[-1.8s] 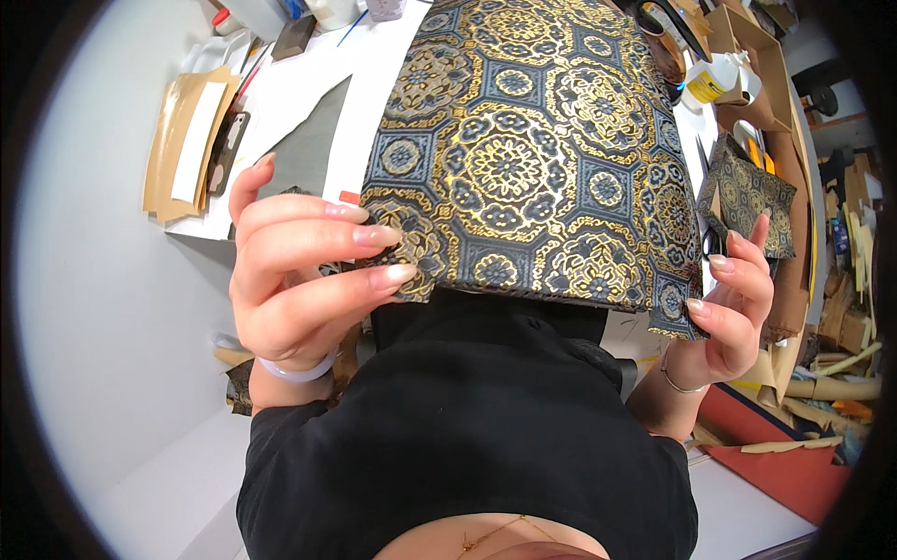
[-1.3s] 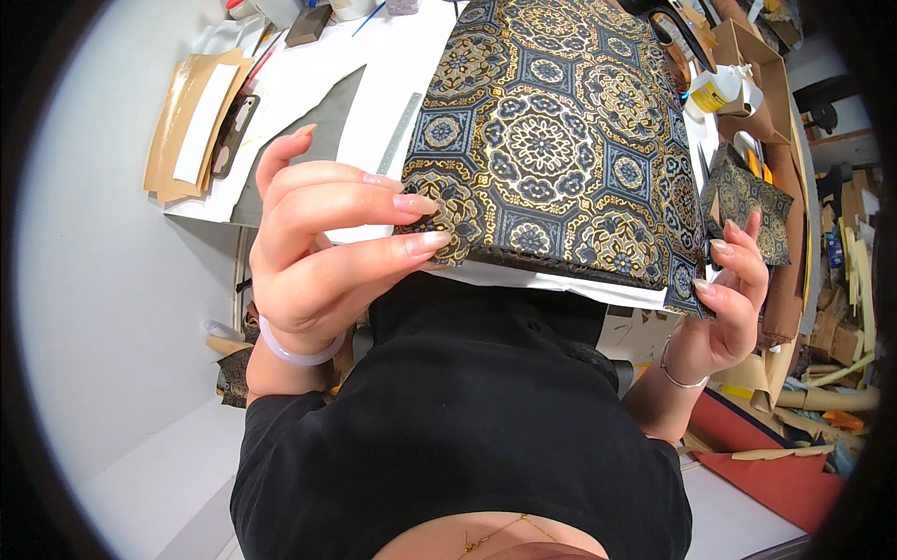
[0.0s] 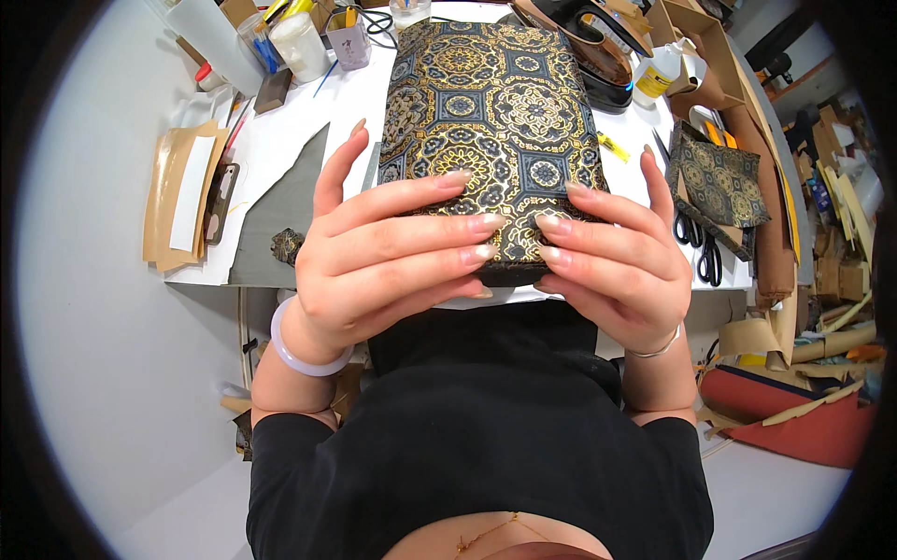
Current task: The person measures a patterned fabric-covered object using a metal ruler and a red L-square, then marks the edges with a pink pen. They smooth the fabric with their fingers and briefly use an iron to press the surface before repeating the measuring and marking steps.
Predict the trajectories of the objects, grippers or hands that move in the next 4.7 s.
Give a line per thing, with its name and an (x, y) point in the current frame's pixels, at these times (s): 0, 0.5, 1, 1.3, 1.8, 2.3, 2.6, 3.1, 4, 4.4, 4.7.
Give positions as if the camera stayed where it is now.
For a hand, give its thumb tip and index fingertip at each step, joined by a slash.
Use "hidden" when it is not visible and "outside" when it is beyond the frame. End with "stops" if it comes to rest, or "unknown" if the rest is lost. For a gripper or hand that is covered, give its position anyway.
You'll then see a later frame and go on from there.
box covered in black and gold patterned fabric: (491, 147) (493, 146) (493, 139) (492, 143) (492, 149) (503, 130) (488, 135) (458, 147) (451, 165) (446, 200) (468, 205)
black and copper cordless iron: (589, 35) (589, 35) (589, 35) (589, 35) (589, 35) (589, 35) (589, 35) (571, 27) (518, 22) (277, 53) (251, 75)
left hand: (473, 288)/(478, 252) (470, 285)/(468, 260) (487, 293)/(492, 247) (484, 296)/(476, 272) (478, 296)/(390, 210) (461, 278)/(388, 195) (398, 218)/(348, 177) (418, 257)/(334, 156) (426, 252)/(356, 139) (426, 245)/(363, 142) (425, 247)/(368, 150)
right hand: (547, 274)/(544, 255) (539, 306)/(525, 303) (538, 281)/(546, 243) (545, 285)/(553, 274) (575, 321)/(647, 172) (647, 44)/(604, 23) (631, 91)/(577, 82) (604, 30)/(624, 11) (665, 17)/outside outside outside

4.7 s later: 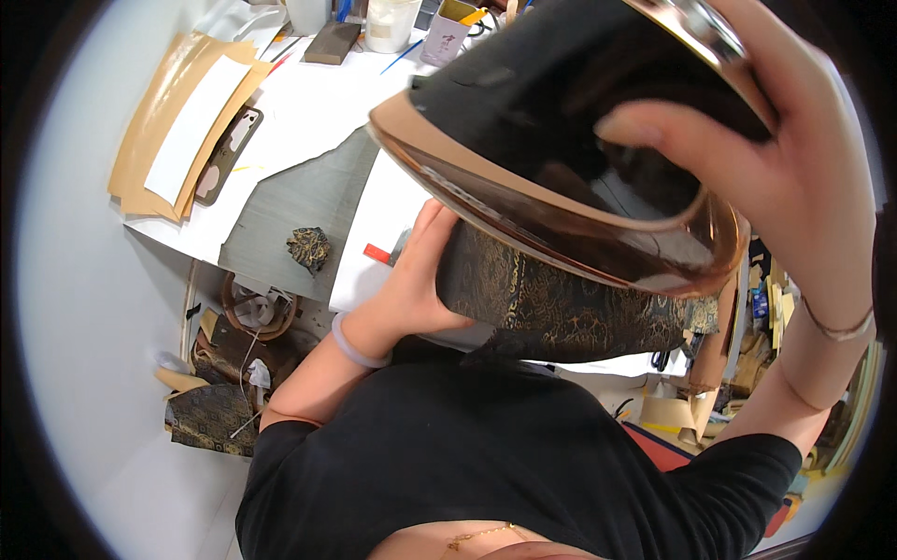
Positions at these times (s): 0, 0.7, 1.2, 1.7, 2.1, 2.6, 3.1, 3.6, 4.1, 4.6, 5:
box covered in black and gold patterned fabric: (561, 301) (565, 326) (544, 311) (557, 301) (543, 295) (561, 245) (588, 270) (588, 270) (558, 267) (525, 247) (521, 225)
black and copper cordless iron: (575, 147) (589, 262) (650, 316) (667, 286) (750, 358) (627, 239) (694, 61) (641, 124) (635, 128) (656, 139) (665, 162)
left hand: (486, 309)/(472, 195) (472, 287)/(476, 230) (479, 283)/(477, 197) (477, 269)/(470, 210) (495, 282)/(475, 189) (467, 275)/(451, 184) (355, 292)/(379, 163) (477, 156)/(474, 101) (322, 213)/(377, 134) (361, 351)/(319, 232) (426, 234)/(440, 200)
right hand: (682, 153)/(701, 41) (686, 218)/(721, 81) (703, 266)/(746, 158) (645, 178)/(661, 67) (649, 186)/(748, 204) (338, 159)/(520, 45) (713, 43)/(720, 47) (658, 105)/(667, 107) (646, 107)/(659, 117) (676, 128)/(681, 116) (609, 280)/(580, 254)

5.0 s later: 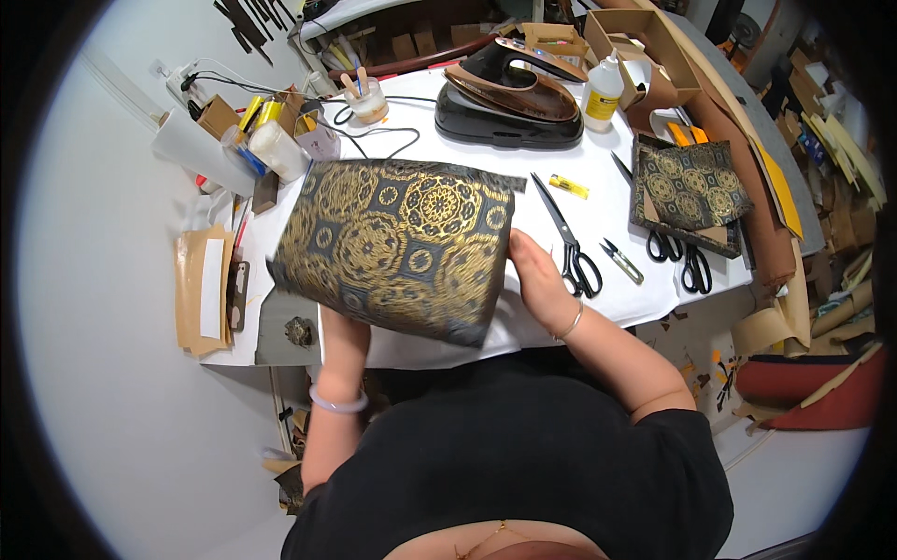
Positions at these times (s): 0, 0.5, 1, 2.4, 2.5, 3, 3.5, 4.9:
box covered in black and gold patterned fabric: (399, 245) (392, 242) (391, 237) (403, 227) stops
metal L-square ruler with red stock: (328, 317) (328, 317) (328, 317) (328, 317) (328, 317) (373, 328) (226, 347) (354, 285)
thin pink pen: (550, 270) (550, 270) hidden hidden hidden (616, 229) (707, 241) (556, 223)
left hand: (365, 287)/(357, 259) (284, 219)/(281, 187) (414, 370)/(393, 312) (390, 344)/(394, 327) (356, 331)/(346, 309) (369, 373)/(361, 356) (237, 344)/(227, 343) (357, 364)/(335, 301)
right hand: (507, 240)/(478, 233) (514, 346)/(546, 245) (450, 333)/(416, 286) (559, 282)/(548, 277) (557, 279)/(545, 275) (604, 229)/(613, 227) (724, 267)/(717, 253) (529, 262)/(518, 259)

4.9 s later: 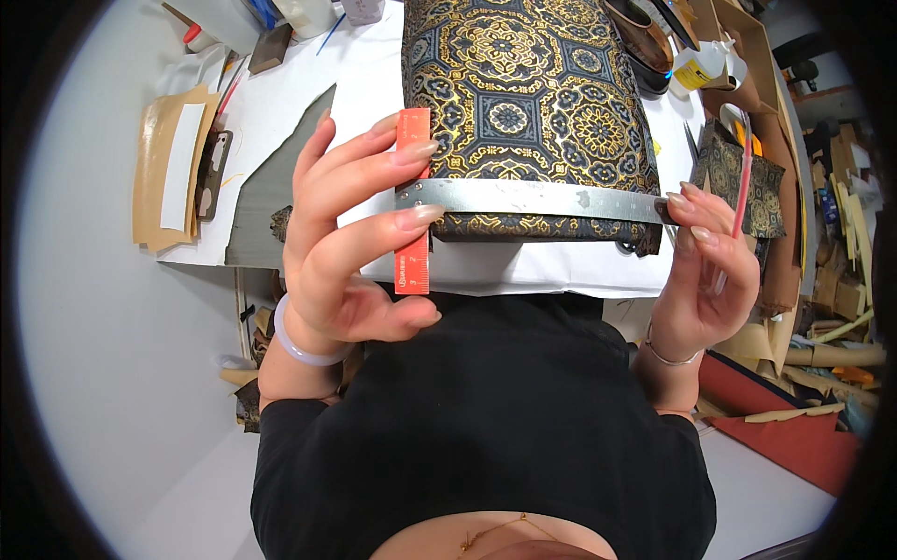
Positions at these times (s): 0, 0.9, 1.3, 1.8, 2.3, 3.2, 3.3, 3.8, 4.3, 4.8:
metal L-square ruler with red stock: (498, 196) (521, 208) (536, 211) (532, 208) (524, 210) (521, 209) (522, 208) (517, 209) (523, 189) (521, 193)
left hand: (443, 317)/(424, 209) (454, 326)/(391, 208) (476, 303)/(409, 202) (483, 260)/(429, 202) (476, 256)/(421, 209) (480, 248)/(443, 206) (480, 248)/(444, 203) (483, 250)/(442, 202) (478, 223)/(445, 186) (480, 223)/(460, 191)

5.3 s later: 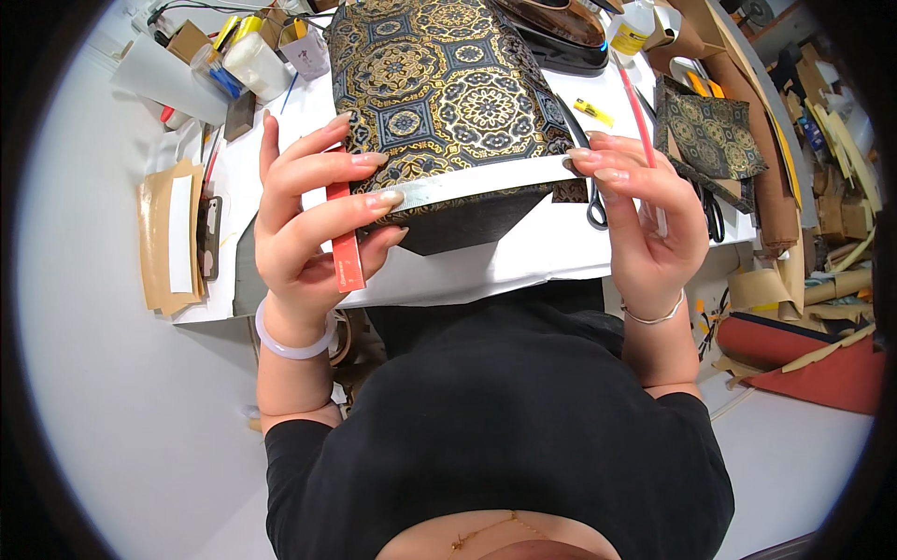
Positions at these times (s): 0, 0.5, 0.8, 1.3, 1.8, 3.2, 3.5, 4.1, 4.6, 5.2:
thin pink pen: (646, 140) (679, 145) (698, 213) (442, 254) (439, 251) (413, 259) (408, 278) (408, 276) (602, 207) (646, 211)
left hand: (406, 223)/(389, 199) (421, 232)/(402, 195) (420, 231)/(401, 191) (411, 239)/(410, 194) (405, 231)/(402, 191) (410, 224)/(412, 186) (415, 233)/(406, 194) (411, 219)/(403, 194) stops
right hand: (603, 179)/(600, 171) (653, 191)/(654, 151) (783, 342)/(719, 202) (431, 377)/(463, 239) (431, 369)/(454, 228) (379, 368)/(430, 225) (386, 383)/(407, 243) (370, 368)/(391, 241) (592, 224)/(596, 162) (607, 207)/(622, 157)

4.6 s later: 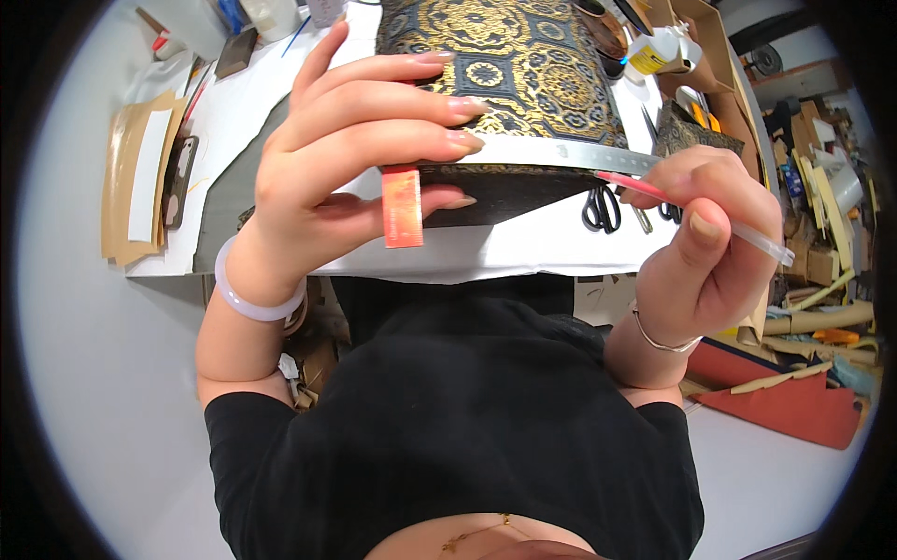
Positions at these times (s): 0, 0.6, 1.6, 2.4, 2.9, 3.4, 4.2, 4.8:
metal L-square ruler with red stock: (505, 150) (505, 147) (502, 150) (496, 149) (502, 147) (516, 149) (519, 148) (223, 160)
thin pink pen: (687, 207) (706, 218) (699, 224) (583, 229) (566, 225) (696, 213) (723, 224) (351, 263)
left hand: (446, 201)/(450, 145) (441, 198)/(450, 147) (443, 203)/(442, 141) (449, 199)/(443, 141) (446, 190)/(453, 145) (447, 202)/(460, 146) (449, 201)/(459, 145) (212, 225)/(216, 191)
right hand: (692, 220)/(676, 166) (687, 208)/(692, 168) (667, 226)/(672, 176) (484, 286)/(537, 185) (477, 280)/(520, 182) (695, 212)/(686, 180) (750, 239)/(728, 205) (389, 296)/(345, 269)

